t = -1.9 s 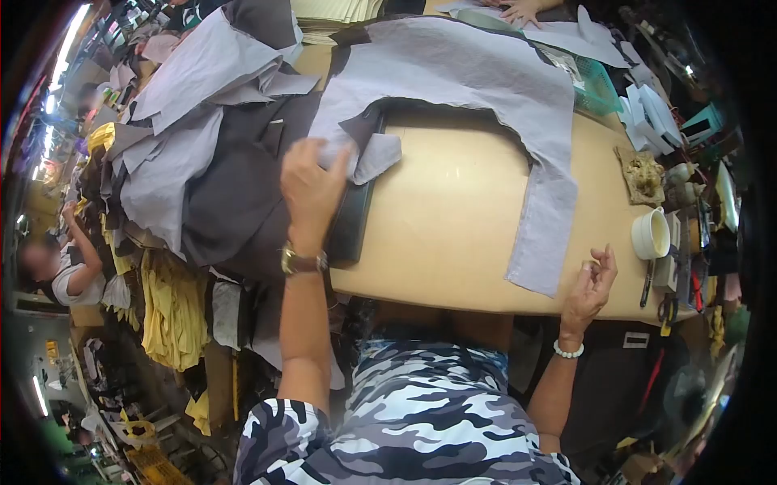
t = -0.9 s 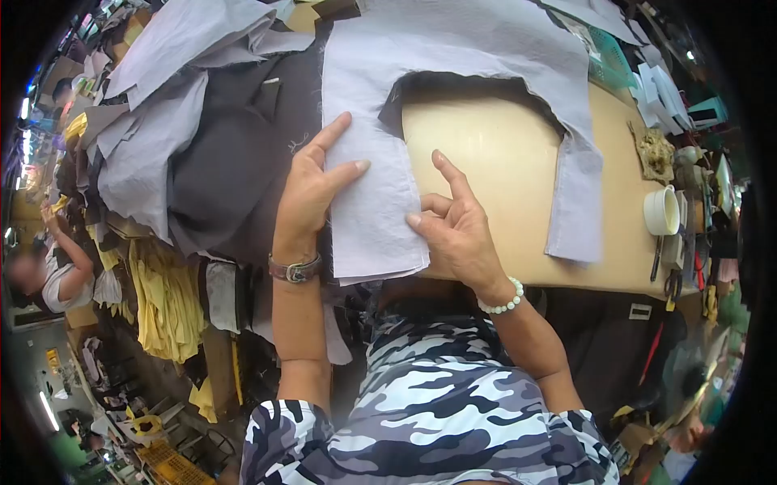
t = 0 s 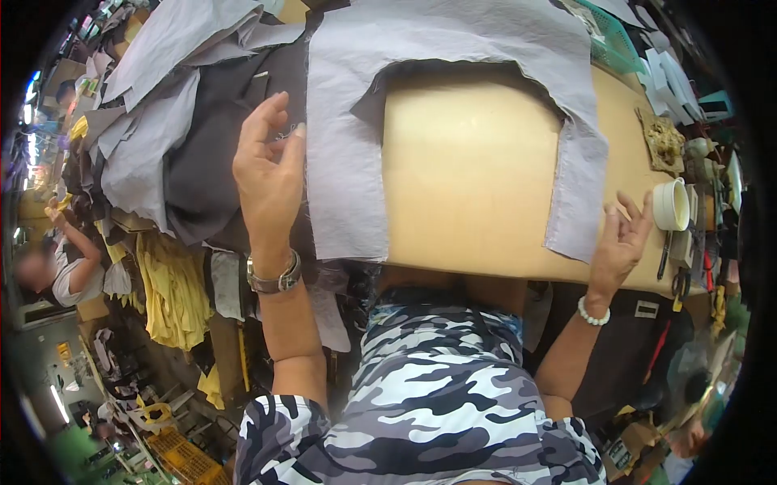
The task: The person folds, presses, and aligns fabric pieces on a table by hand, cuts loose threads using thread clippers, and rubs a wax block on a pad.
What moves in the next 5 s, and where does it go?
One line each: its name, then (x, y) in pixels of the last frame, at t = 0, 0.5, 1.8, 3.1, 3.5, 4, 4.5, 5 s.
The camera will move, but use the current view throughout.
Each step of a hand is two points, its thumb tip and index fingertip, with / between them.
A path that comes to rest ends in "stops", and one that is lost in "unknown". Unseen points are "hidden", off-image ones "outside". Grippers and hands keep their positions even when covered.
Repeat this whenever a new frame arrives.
U-shaped grey and dark fabric piece: (452, 30) (452, 30) outside outside stops
U-shaped grey and dark fabric piece: (328, 315) (328, 315) (328, 315) (328, 315) (328, 315) (250, 312) (186, 287) (324, 137)
left hand: (300, 133)/(282, 101) (379, 231)/(356, 202) outside (218, 269)/(202, 288) (333, 265)/(318, 262) (255, 296)/(255, 292) (62, 316)/(52, 282) outside
right hand: (609, 208)/(639, 190) (617, 217)/(638, 204) (615, 220)/(640, 206) (617, 216)/(639, 204) (618, 215)/(640, 204) (617, 213)/(640, 202) (572, 178)/(603, 144) unknown

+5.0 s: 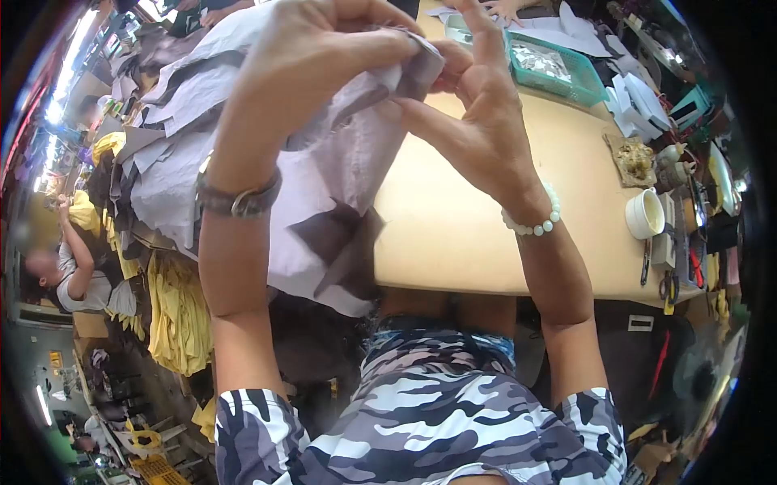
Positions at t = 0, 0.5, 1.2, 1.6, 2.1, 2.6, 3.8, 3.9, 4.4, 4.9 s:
U-shaped grey and dark fabric piece: (334, 182) (423, 205) (474, 130) (449, 134) (458, 139) (436, 231) (489, 77) (497, 83) (504, 83) (485, 64)
left hand: (404, 35)/(409, 33) (379, 187)/(377, 162) (469, 155)/(479, 130) (314, 166)/(296, 141) (281, 235)/(292, 212) (136, 52)/(147, 29) (491, 149)/(496, 131) (536, 172)/(542, 159) (537, 157)/(558, 211) (532, 97)/(530, 105)
right hand: (391, 101)/outside (621, 3)/outside (684, 153)/(695, 125) (684, 174)/(694, 152) (691, 201)/(702, 174) unknown

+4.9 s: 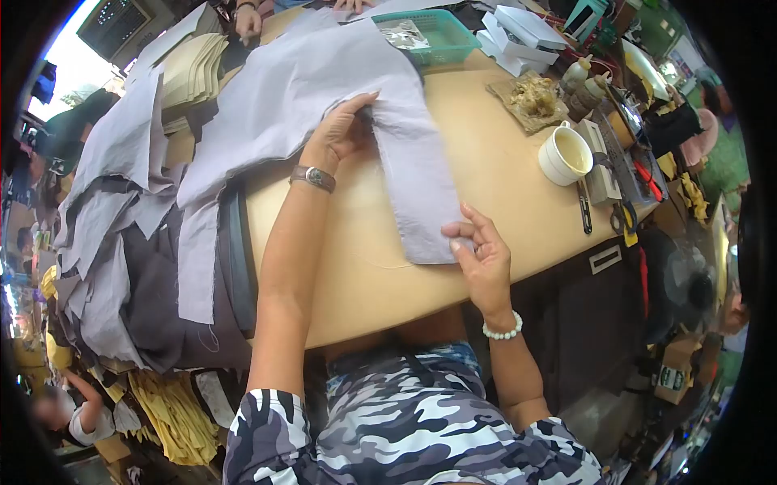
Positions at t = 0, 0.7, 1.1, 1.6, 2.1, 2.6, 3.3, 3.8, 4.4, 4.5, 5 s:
U-shaped grey and dark fabric piece: (303, 82) (309, 101) (313, 90) (313, 90) (302, 96) (295, 99) (300, 97) stops
left hand: (374, 89)/(378, 97) (398, 152)/(399, 138) (397, 141)/(389, 121) (379, 133)/(378, 123) (381, 147)/(380, 125) (373, 136)/(378, 130) stops
right hand: (453, 245)/(460, 205) (446, 264)/(448, 230) (565, 168)/(587, 148) (593, 170)/(589, 163) (433, 149)/(401, 130) (413, 160)/(389, 147) (407, 164)/(393, 148) (409, 163)/(396, 151) (408, 163)/(389, 147) (407, 164)/(387, 148) (412, 173)/(397, 168)

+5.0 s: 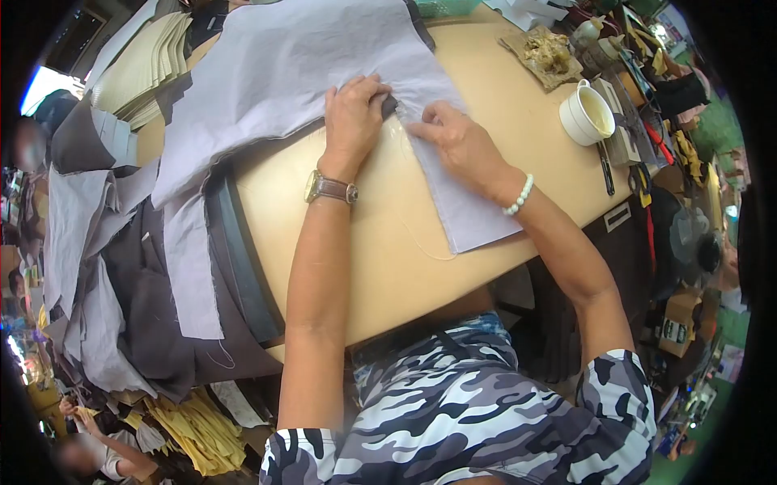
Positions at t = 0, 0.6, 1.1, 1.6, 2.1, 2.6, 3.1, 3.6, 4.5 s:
right hand: (436, 136)/(417, 130) (428, 144)/(410, 128) (524, 71)/(525, 53) (554, 66)/(550, 57) (579, 78)/(569, 60) (582, 132)/(599, 117) (617, 140)/(606, 135) (447, 139)/(416, 138) (453, 162)/(426, 158)

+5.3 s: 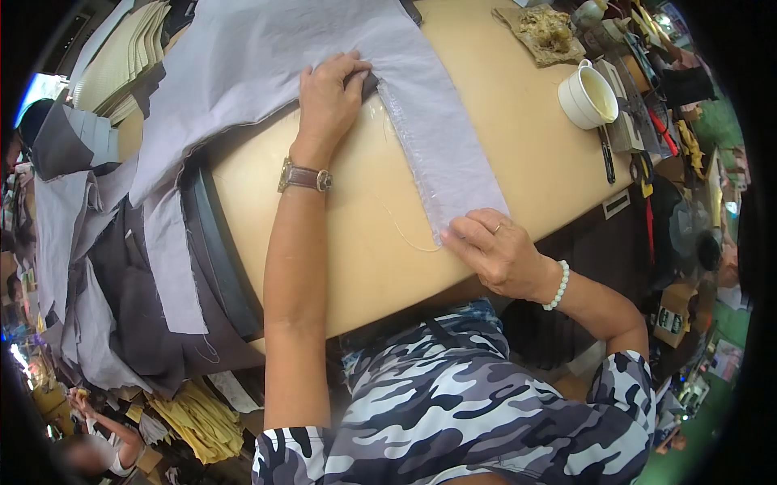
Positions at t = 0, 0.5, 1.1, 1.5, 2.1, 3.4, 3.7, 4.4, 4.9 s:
U-shaped grey and dark fabric piece: (267, 51) (267, 51) (267, 51) (267, 51) (269, 41) (318, 26) (295, 27) (339, 2) (313, 24)
left hand: (360, 74)/(367, 66) (362, 74)/(367, 64) (360, 72)/(366, 64) (363, 74)/(368, 66) (358, 70)/(343, 33) (256, 231)/(243, 234) (287, 235)/(288, 206) (262, 95)/(254, 94) (303, 151)/(306, 136)
right hand: (471, 248)/(450, 232) (461, 225)/(433, 206) (470, 258)/(446, 232) (470, 258)/(449, 237) (418, 53)/(447, 21) (337, 224)/(363, 146) (348, 244)/(381, 162) (383, 225)/(402, 150) (376, 237)/(384, 170)

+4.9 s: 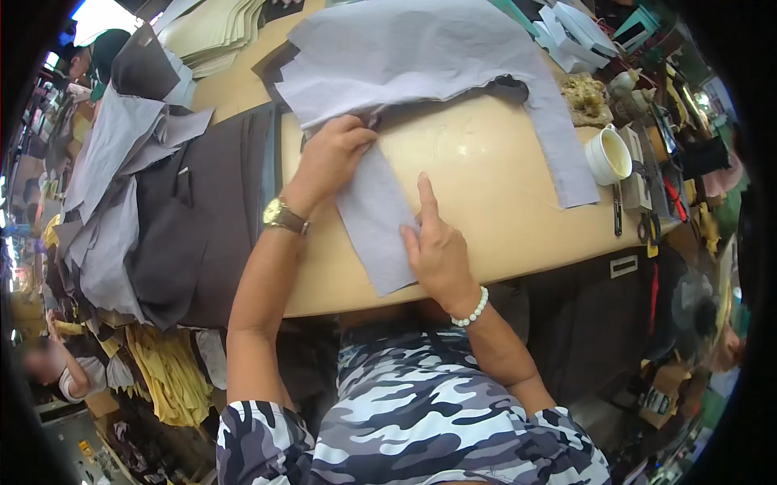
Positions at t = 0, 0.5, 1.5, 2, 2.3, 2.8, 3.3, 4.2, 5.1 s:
U-shaped grey and dark fabric piece: (401, 51) (405, 48) (402, 47) (383, 45) (378, 48) (374, 51) (373, 53) (377, 51) (386, 50)
left hand: (367, 147)/(372, 136) (361, 151)/(367, 117) (369, 165)/(372, 124) (367, 160)/(369, 124) (362, 142)/(364, 124) (358, 138)/(364, 130) (351, 147)/(360, 123) unknown
right hand: (409, 230)/(429, 176) (511, 210)/(530, 170) (626, 184)/(622, 174) (414, 154)/(377, 139) (406, 151)/(378, 133) (389, 149)/(370, 140) (398, 141)/(368, 135) (396, 149)/(374, 137) (388, 151)/(387, 146)

